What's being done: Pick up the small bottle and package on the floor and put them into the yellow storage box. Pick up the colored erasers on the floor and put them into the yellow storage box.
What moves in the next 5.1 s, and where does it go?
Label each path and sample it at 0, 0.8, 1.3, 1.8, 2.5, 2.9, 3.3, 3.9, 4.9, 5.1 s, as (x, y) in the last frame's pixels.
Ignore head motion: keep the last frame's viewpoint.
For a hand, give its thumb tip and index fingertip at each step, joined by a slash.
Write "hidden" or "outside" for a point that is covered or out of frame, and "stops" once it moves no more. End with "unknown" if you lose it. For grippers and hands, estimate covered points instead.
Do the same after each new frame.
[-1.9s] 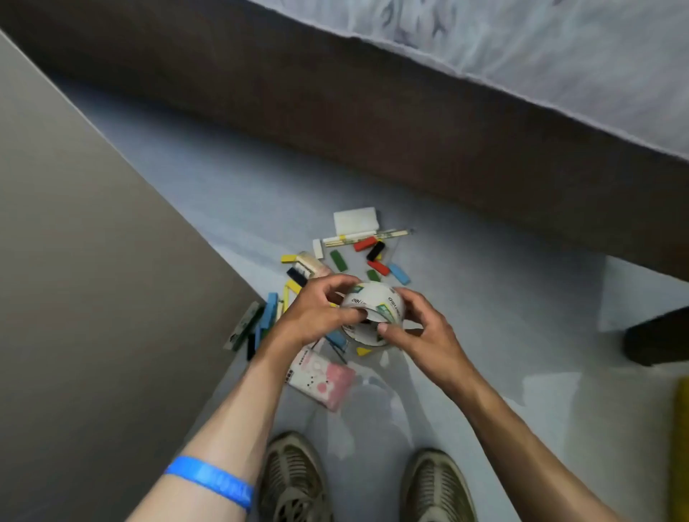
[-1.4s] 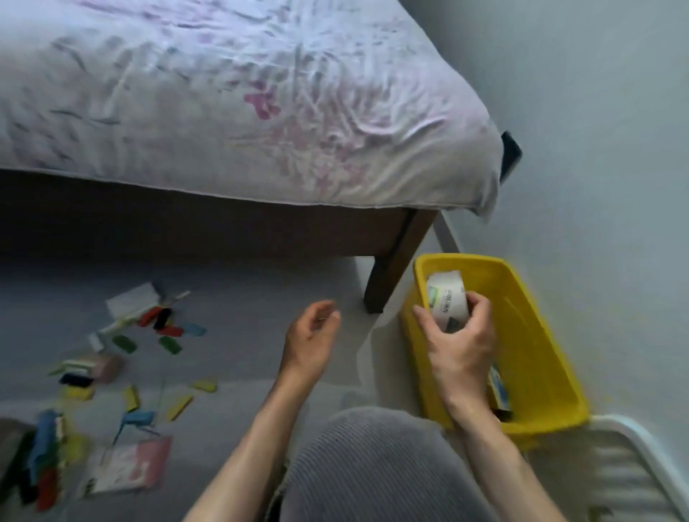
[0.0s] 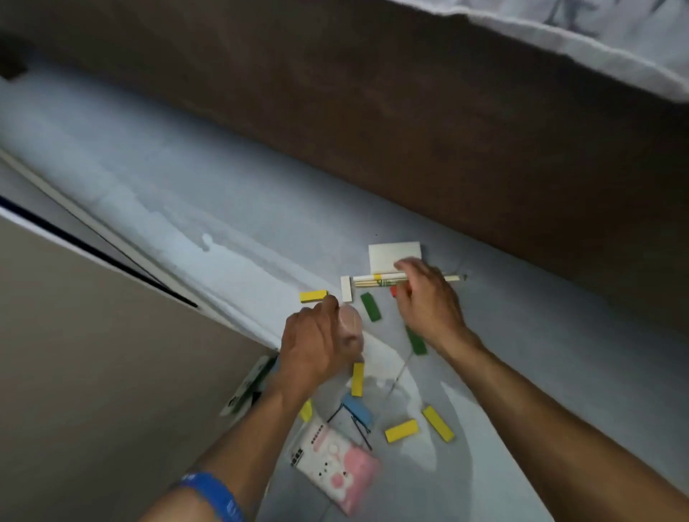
small bottle with pink cap: (349, 326) (287, 394) (267, 449) outside hidden hidden hidden hidden hidden hidden
flat white packet: (394, 256) (379, 375) (335, 464) outside hidden hidden hidden hidden hidden hidden
pink and white tissue pack: (335, 465) (335, 465) (315, 462) outside hidden hidden hidden hidden hidden hidden
yellow eraser block: (402, 430) (402, 430) (402, 430) (402, 430) (402, 430) (403, 430) (404, 430) (359, 394) (374, 421) hidden
yellow eraser block: (437, 423) (437, 423) (437, 423) (437, 423) (437, 423) (437, 421) (437, 419) (460, 375) (416, 399) hidden
yellow eraser block: (357, 379) (357, 379) (357, 379) (357, 379) (357, 379) (357, 379) (357, 379) (357, 379) (383, 401) hidden
yellow eraser block: hidden hidden (417, 370) (417, 370) (417, 370) (417, 370) (417, 370) (417, 370) (399, 407) (368, 426)
blue eraser block: (466, 379) (466, 379) (466, 379) (466, 379) (466, 379) (466, 379) (466, 379) (450, 386) (402, 420) (369, 434)
left hand: (358, 335)/(336, 315) (307, 420)/(294, 399) (298, 459)/(277, 446) outside outside (489, 488)/(479, 433) (400, 445)/(399, 419) (368, 423)/(370, 399) (379, 401)/(397, 388) (357, 378)/(389, 389)
right hand: (401, 287)/(396, 264) (368, 384)/(390, 376) (331, 486)/(336, 432) outside unknown

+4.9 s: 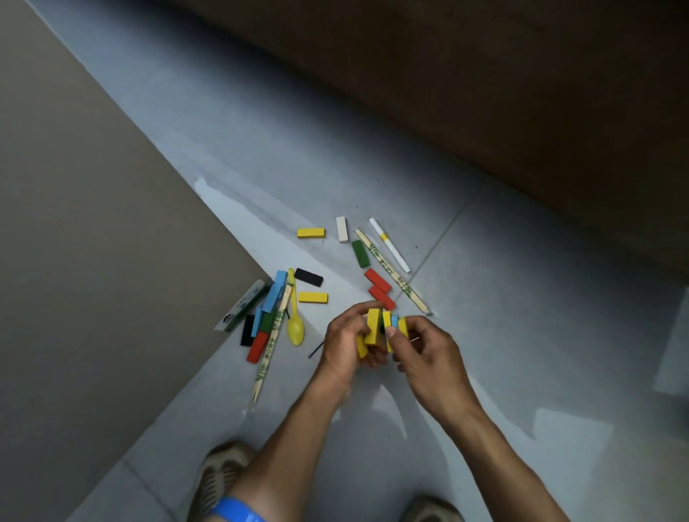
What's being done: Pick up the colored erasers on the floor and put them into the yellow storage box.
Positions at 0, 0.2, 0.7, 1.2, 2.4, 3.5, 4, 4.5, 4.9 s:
yellow eraser block: (388, 327) (358, 340) (309, 348) (300, 351) hidden hidden hidden hidden hidden
yellow eraser block: (311, 232) (311, 232) (311, 232) (342, 302) (355, 337) (345, 338) (353, 338) (363, 339) (415, 353)
blue eraser block: (394, 322) (365, 327) (301, 345) (291, 348) (297, 347) hidden hidden hidden hidden
white eraser block: (342, 228) (342, 228) (342, 233) hidden hidden hidden (396, 344) hidden hidden
white pen with yellow band: (390, 244) (390, 244) (390, 244) (390, 244) (360, 316) (401, 494) stops
left hand: (369, 325)/(387, 316) (350, 302)/(379, 315) (318, 309)/(315, 315) (302, 318)/(308, 319) (317, 330)/(308, 318) (313, 293)/(313, 286) (307, 301)/(302, 298) (312, 300)/(310, 287) (321, 301)/(317, 297)
right hand: (387, 325)/(385, 332) (365, 333)/(365, 326) (341, 243)/(332, 207) (356, 316)/(351, 316) (373, 328)/(375, 322) (347, 341)/(353, 337) (382, 316)/(368, 307) (355, 334)/(363, 329) (404, 352)/(410, 345)

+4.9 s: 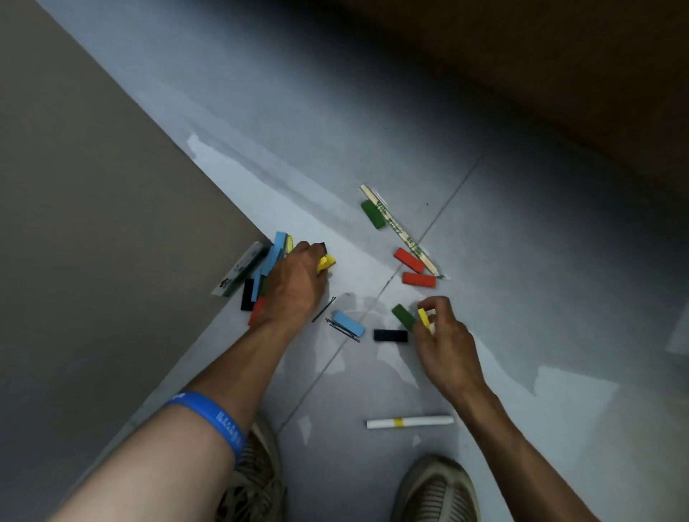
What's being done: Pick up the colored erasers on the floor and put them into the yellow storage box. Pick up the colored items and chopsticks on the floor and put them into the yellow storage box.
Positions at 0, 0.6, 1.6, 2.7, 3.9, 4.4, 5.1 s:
yellow eraser block: (423, 317) (419, 314) hidden hidden hidden hidden outside
yellow eraser block: (326, 262) (325, 292) (305, 351) (319, 249) (362, 285) (338, 311) outside
blue eraser block: hidden hidden (294, 363) hidden hidden (350, 317) outside
blue eraser block: (348, 324) (348, 324) (348, 324) (413, 279) (404, 382) hidden hidden
green eraser block: (372, 214) (372, 214) (372, 214) (372, 214) hidden (362, 314) outside
green eraser block: (404, 316) (402, 315) (381, 308) (417, 281) (414, 381) hidden hidden
red eraser block: (409, 260) (409, 260) (409, 260) (425, 257) hidden hidden outside
red eraser block: (419, 280) (419, 280) (419, 280) (408, 281) (399, 393) hidden hidden
black eraser block: (391, 336) (391, 336) hidden (417, 288) (418, 403) (380, 472) hidden
black eraser block: (311, 241) (311, 241) (311, 241) (327, 249) hidden hidden hidden
white pen with yellow band: (409, 422) (409, 422) (409, 422) (409, 422) (409, 422) outside hidden
wrapped chopsticks: (402, 230) (402, 230) (402, 230) (402, 230) (382, 256) (360, 281) outside
left hand: (323, 264)/(319, 259) (323, 290)/(333, 280) (306, 332)/(303, 322) (325, 252)/(322, 249) (362, 294)/(348, 287) (368, 325)/(362, 329) outside
right hand: (411, 316)/(418, 310) (408, 313)/(415, 318) (376, 311)/(384, 309) (409, 278)/(423, 260) (400, 406)/(405, 393) (373, 469)/(381, 451) outside

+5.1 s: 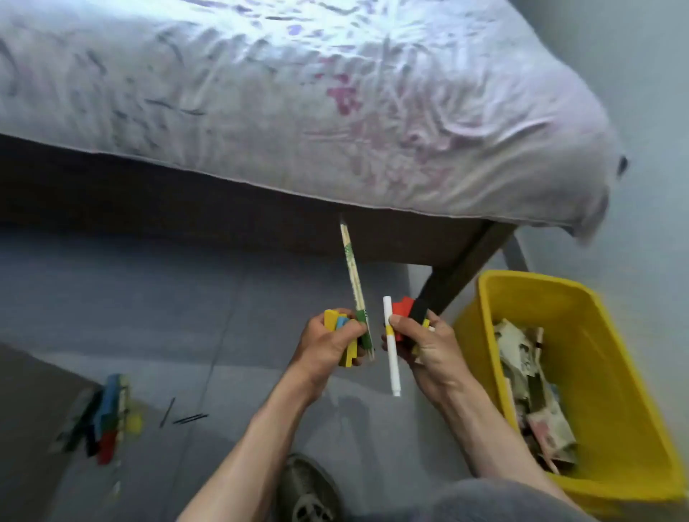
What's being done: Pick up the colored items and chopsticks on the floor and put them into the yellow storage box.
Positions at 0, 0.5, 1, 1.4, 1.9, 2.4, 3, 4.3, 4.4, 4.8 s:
black hairpin: (167, 412) (167, 412) (167, 412) (167, 412) (167, 412) (172, 407) (146, 436) hidden hidden hidden
pair of black hairpins: (191, 419) (191, 419) (191, 419) (188, 421) (184, 424) (191, 423) (162, 413) hidden hidden hidden
blue eraser block: (96, 427) (96, 427) (96, 427) (96, 427) (96, 427) (96, 427) (96, 427) (114, 419) (119, 421) (118, 439)
blue eraser block: (105, 403) (105, 403) (105, 403) (105, 403) (105, 403) (105, 403) (105, 403) (139, 399) (126, 394) (117, 429)
black eraser block: (90, 441) (90, 441) (90, 441) (90, 441) (90, 441) (90, 441) (90, 441) (133, 435) (136, 435) (117, 448)
left hand: (380, 330)/(377, 329) (565, 323)/(563, 350) (370, 317)/(389, 318) (181, 396)/(189, 390) (145, 420)/(148, 427) (156, 414)/(159, 418) (152, 444)/(152, 421) (120, 424)/(127, 429) (120, 426)/(128, 425) (109, 418)/(150, 413)
right hand: (397, 326)/(404, 316) (679, 371)/(623, 367) (470, 327)/(437, 329) (242, 364)/(231, 378) (197, 422)/(198, 422) (216, 423)/(209, 427) (163, 422)/(162, 425) (129, 410)/(128, 398) (124, 408)/(121, 391) (115, 441)/(110, 434)

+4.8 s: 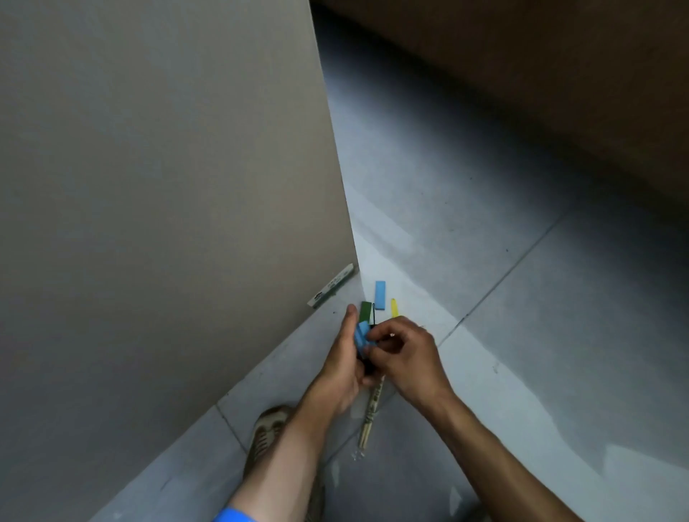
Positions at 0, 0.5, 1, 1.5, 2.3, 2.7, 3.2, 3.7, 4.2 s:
wrapped chopsticks: (374, 400) (374, 400) (374, 400) (374, 400) (374, 400) (410, 366) (410, 381) outside hidden
yellow plastic spoon: (394, 308) (394, 308) (394, 308) (394, 308) (394, 308) (418, 358) (425, 355) hidden hidden
blue eraser block: (360, 338) (321, 353) (337, 359) (316, 326) (354, 373) (387, 381) (382, 378) (614, 363) hidden
blue eraser block: (366, 333) (326, 353) (344, 357) hidden hidden hidden hidden hidden hidden
black eraser block: (353, 343) (328, 341) (326, 331) (325, 321) (361, 370) (372, 371) (385, 373) (620, 358) hidden
green eraser block: (366, 312) (366, 312) (366, 312) (366, 312) hidden hidden hidden outside hidden
red eraser block: (351, 348) (351, 348) (350, 354) (350, 359) (402, 364) (429, 366) (410, 375) outside hidden
left hand: (363, 314)/(394, 335) (327, 325)/(336, 334) (348, 321)/(356, 339) (348, 313)/(336, 331) (369, 370)/(356, 389) (398, 378)/(384, 380) (400, 384)/(380, 390) (661, 397)/(628, 396) unknown
right hand: (363, 346)/(364, 339) (377, 310)/(378, 315) (353, 343)/(353, 348) (356, 357)/(361, 362) (385, 293)/(388, 284) (412, 368)/(424, 373) (408, 378)/(410, 387) (687, 426)/(670, 432) unknown

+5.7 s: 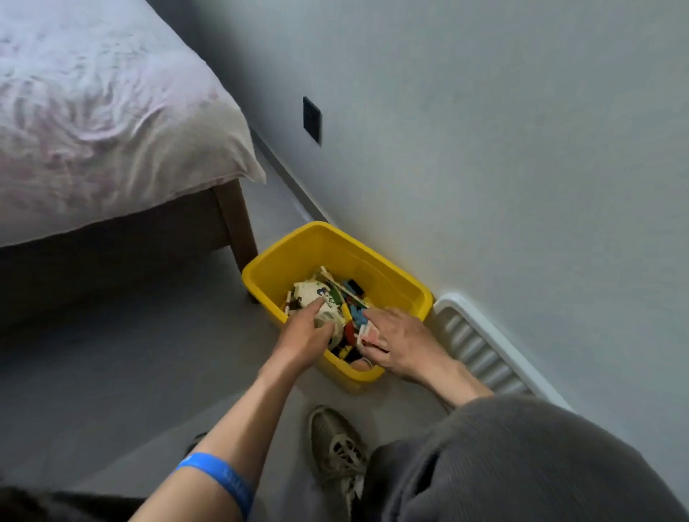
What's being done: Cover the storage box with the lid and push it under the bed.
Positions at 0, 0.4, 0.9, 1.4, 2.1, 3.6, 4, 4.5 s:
white lid with yellow handle: (484, 355) (521, 391) (494, 369) (433, 236) (336, 256) (303, 325) stops
yellow storage box: (336, 301) (336, 301) (334, 303) (331, 309) (317, 355) (301, 400) (300, 402) hidden
left hand: (333, 323)/(324, 297) (383, 315)/(373, 286) (321, 334)/(328, 317) (332, 371)/(322, 351) (222, 321)/(229, 331) (209, 321)/(202, 312) (272, 328)/(263, 300) (319, 352)/(313, 318)
right hand: (359, 349)/(362, 312) (471, 335)/(469, 316) (464, 302)/(466, 296) (407, 155)/(423, 148) (412, 291)/(425, 285) (294, 356)/(300, 325) (302, 358)/(301, 330) (385, 334)/(394, 338)

